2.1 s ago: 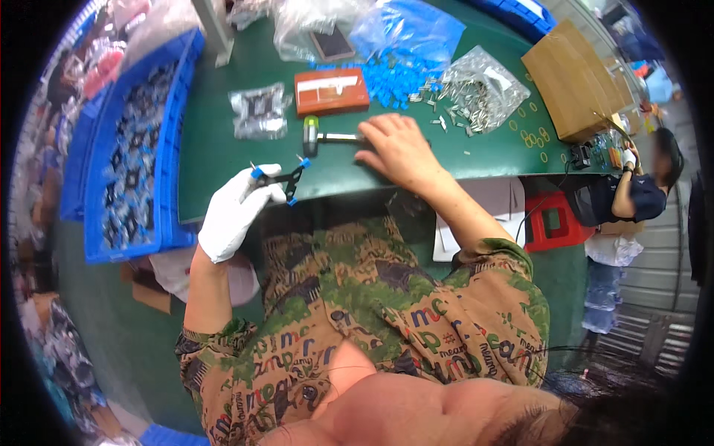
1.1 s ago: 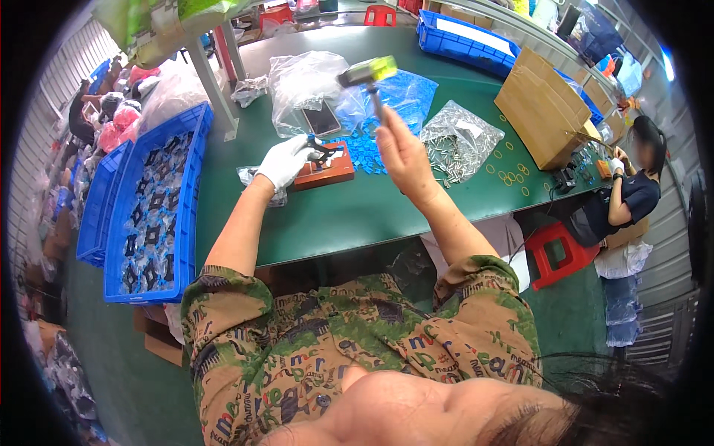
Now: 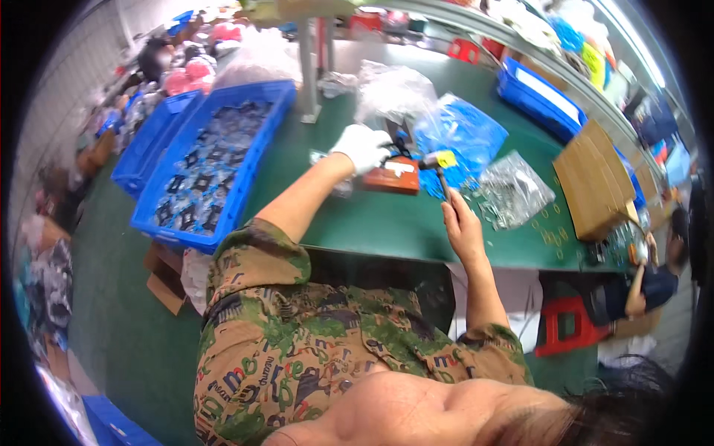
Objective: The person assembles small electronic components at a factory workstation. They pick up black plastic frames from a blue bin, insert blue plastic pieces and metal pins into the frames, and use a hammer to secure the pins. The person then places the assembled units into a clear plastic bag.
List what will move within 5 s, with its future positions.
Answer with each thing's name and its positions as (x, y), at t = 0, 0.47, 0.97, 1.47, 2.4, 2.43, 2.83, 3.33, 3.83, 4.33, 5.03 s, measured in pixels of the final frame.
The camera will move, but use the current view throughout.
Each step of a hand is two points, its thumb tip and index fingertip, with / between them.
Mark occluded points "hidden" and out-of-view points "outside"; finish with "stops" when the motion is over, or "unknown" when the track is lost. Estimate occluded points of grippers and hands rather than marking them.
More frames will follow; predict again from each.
mallet with yellow-green tip: (443, 183) (436, 172) (432, 149) (408, 226) stops
black frame with four blue corners: (399, 140) (392, 156) (395, 158) (299, 143) (290, 157) stops
black X-shaped frame: (332, 175) (332, 175) (332, 175) (332, 175) (318, 172) (318, 172) (323, 187) (319, 186) (339, 210) (328, 196) (316, 189)
small clear plastic bag: (332, 177) (332, 177) (332, 177) (332, 177) (318, 174) (318, 174) (322, 182) (319, 188) (338, 175) (416, 119) (398, 102)
left hand: (383, 151)/(379, 146) (383, 159)/(379, 153) (384, 159)/(379, 154) (296, 141)/(290, 136) (290, 206)/(303, 198) (294, 203)/(309, 197) (320, 192)/(335, 183) (328, 196)/(330, 189) (341, 206)/(344, 204) (328, 205)/(332, 203) (317, 204)/(332, 195)
right hand: (443, 204)/(447, 188) (438, 197)/(442, 183) (438, 171)/(441, 153) (419, 243)/(416, 226) (329, 178)/(320, 175) (331, 180)/(322, 176) (337, 227)/(323, 222) (341, 181)/(344, 170) (367, 149)/(362, 152) (432, 122)/(432, 111) (395, 114)/(398, 98)

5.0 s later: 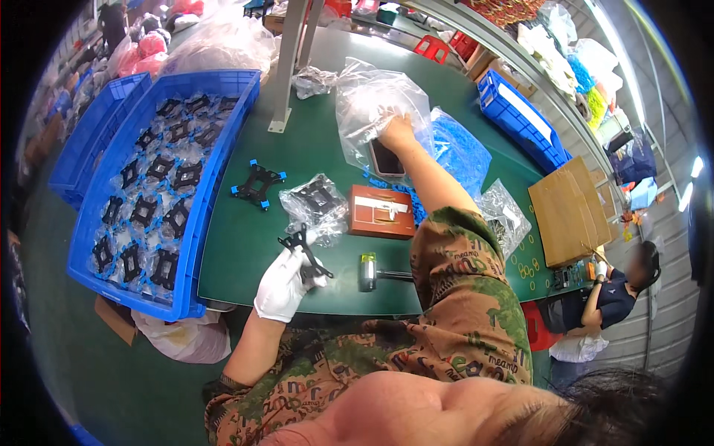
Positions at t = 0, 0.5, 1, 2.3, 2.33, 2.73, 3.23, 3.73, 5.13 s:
black X-shaped frame: (305, 253) (282, 247) (337, 295) (345, 311) (345, 311) (340, 325) (337, 341) (334, 343) (338, 354)
metal pin: hidden hidden hidden (359, 320) (359, 321) (353, 321) (345, 339) (341, 337) (350, 343)
left hand: (294, 253)/(308, 238) (287, 249)/(299, 247) (353, 309)/(357, 295) (355, 322)/(357, 316) (356, 322)/(357, 316) (347, 334)/(353, 332) (343, 346)/(346, 351) (342, 344)/(346, 350) (350, 346)/(351, 353)
right hand: (372, 125)/(377, 107) (475, 239)/(474, 233) (455, 250)/(456, 246) (364, 325)/(364, 318) (363, 325)/(364, 317) (360, 319)/(355, 310) (353, 335)/(347, 333) (346, 337)/(345, 333) (424, 227)/(422, 218)

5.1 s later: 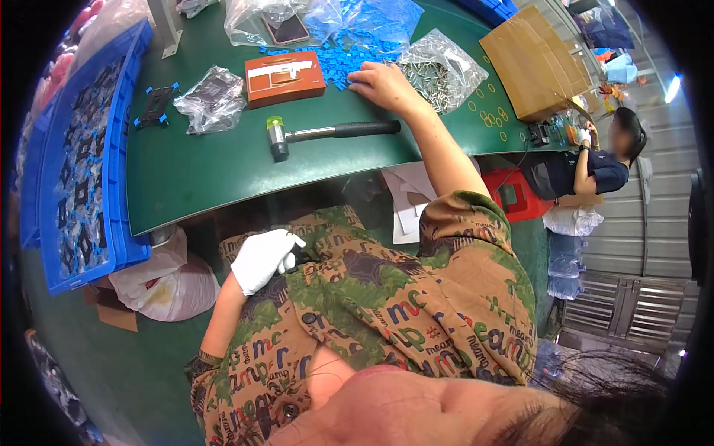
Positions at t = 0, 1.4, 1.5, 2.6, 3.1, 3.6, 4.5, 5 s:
black X-shaped frame: (295, 254) (301, 255) (301, 256) (307, 264) (305, 262) (306, 263) (249, 243) (243, 224)
small blue plastic piece: hidden (292, 235) (292, 235) hidden hidden hidden (236, 276) hidden
left hand: (293, 240)/(301, 248) (297, 244)/(298, 253) (297, 245)/(298, 255) (305, 255)/(303, 259) (302, 249)/(302, 258) (304, 253)/(303, 259) (241, 263)/(243, 213) (225, 223)/(235, 211)
right hand: (355, 87)/(351, 79) (297, 233)/(292, 235) (298, 234)/(294, 235) (304, 240)/(301, 239) (301, 240)/(300, 243) (301, 243)/(302, 243) (332, 166)/(324, 161) (396, 105)/(395, 101)

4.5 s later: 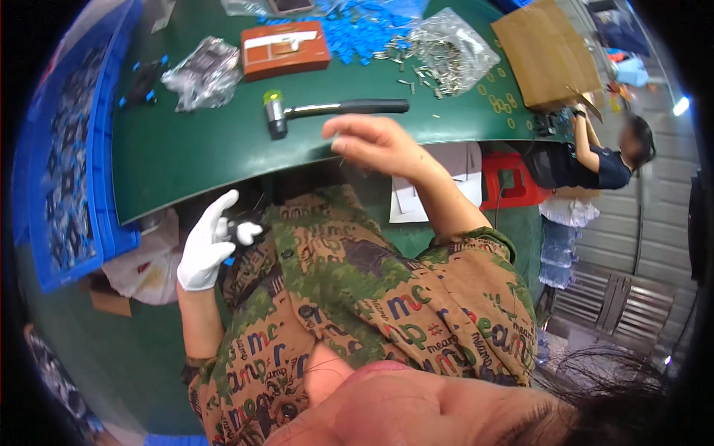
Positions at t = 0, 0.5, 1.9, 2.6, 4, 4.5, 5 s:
black X-shaped frame: (243, 226) (237, 206) (280, 183) (278, 187) (276, 229) (274, 235) (274, 238)
metal pin: hidden hidden (279, 173) (272, 177) (272, 215) (268, 223) (267, 222)
left hand: (235, 249)/(236, 194) (217, 205)/(228, 191) (280, 185)/(286, 183) (276, 188)/(273, 182) (272, 226)/(282, 229) (271, 231)/(281, 238) (268, 230)/(279, 239)
right hand: (335, 146)/(326, 139) (404, 82)/(404, 79) (285, 171)/(279, 166) (279, 180)/(272, 170) (277, 214)/(271, 207) (277, 221)/(267, 215) (276, 221)/(265, 214)

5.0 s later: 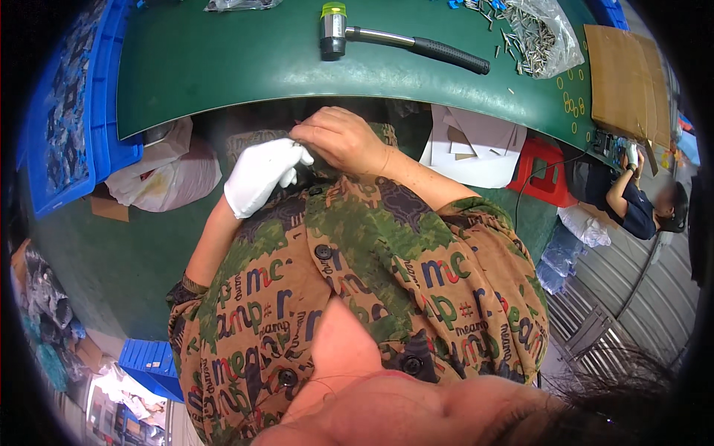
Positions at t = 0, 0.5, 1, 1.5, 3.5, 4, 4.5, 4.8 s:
black X-shaped frame: (300, 162) (301, 167) (301, 171) (306, 172) (315, 176) (316, 185) (315, 187) (291, 178)
small blue plastic piece: hidden hidden hidden hidden (313, 147) (313, 158) (314, 159) (299, 160)
left hand: (296, 152)/(305, 164) (298, 147)/(307, 161) (301, 151)/(308, 163) (305, 153)/(310, 165) (313, 160)/(314, 169) (317, 170)/(316, 180) (318, 165)/(320, 181) (291, 150)/(305, 176)
right hand: (306, 144)/(296, 134) (458, 17)/(459, 12) (437, 1)/(451, 7) outside/(467, 4) (320, 154)/(332, 149) (319, 161)/(333, 159) (316, 162)/(340, 166) (302, 159)/(331, 168)

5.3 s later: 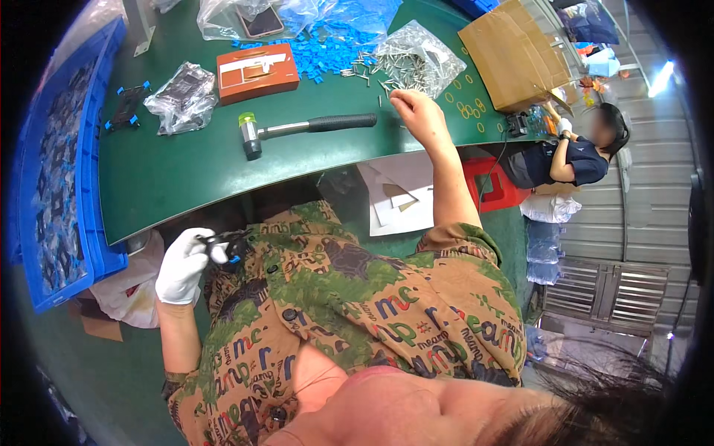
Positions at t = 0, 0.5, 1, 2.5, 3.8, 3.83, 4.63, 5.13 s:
black X-shaped frame: (223, 245) (244, 280) (233, 226) (236, 251) (252, 262) (253, 262) (258, 262) (258, 272)
metal pin: hidden hidden (333, 121) (231, 225) (245, 244) (246, 243) (250, 242) (254, 243)
small blue plastic piece: (234, 260) (239, 253) (245, 245) (237, 276) hidden hidden hidden hidden
left hand: (207, 260)/(211, 233) (252, 275)/(269, 243) (235, 219)/(241, 207) (237, 237)/(247, 236) (247, 250)/(257, 255) (247, 250)/(258, 256) (251, 249)/(262, 256) (256, 249)/(264, 257)
right hand: (392, 101)/(391, 95) (380, 100)/(381, 97) (336, 118)/(332, 117) (250, 222)/(231, 214) (276, 209)/(265, 201) (283, 197)/(273, 189) (315, 78)/(330, 80) (299, 112)/(307, 107)

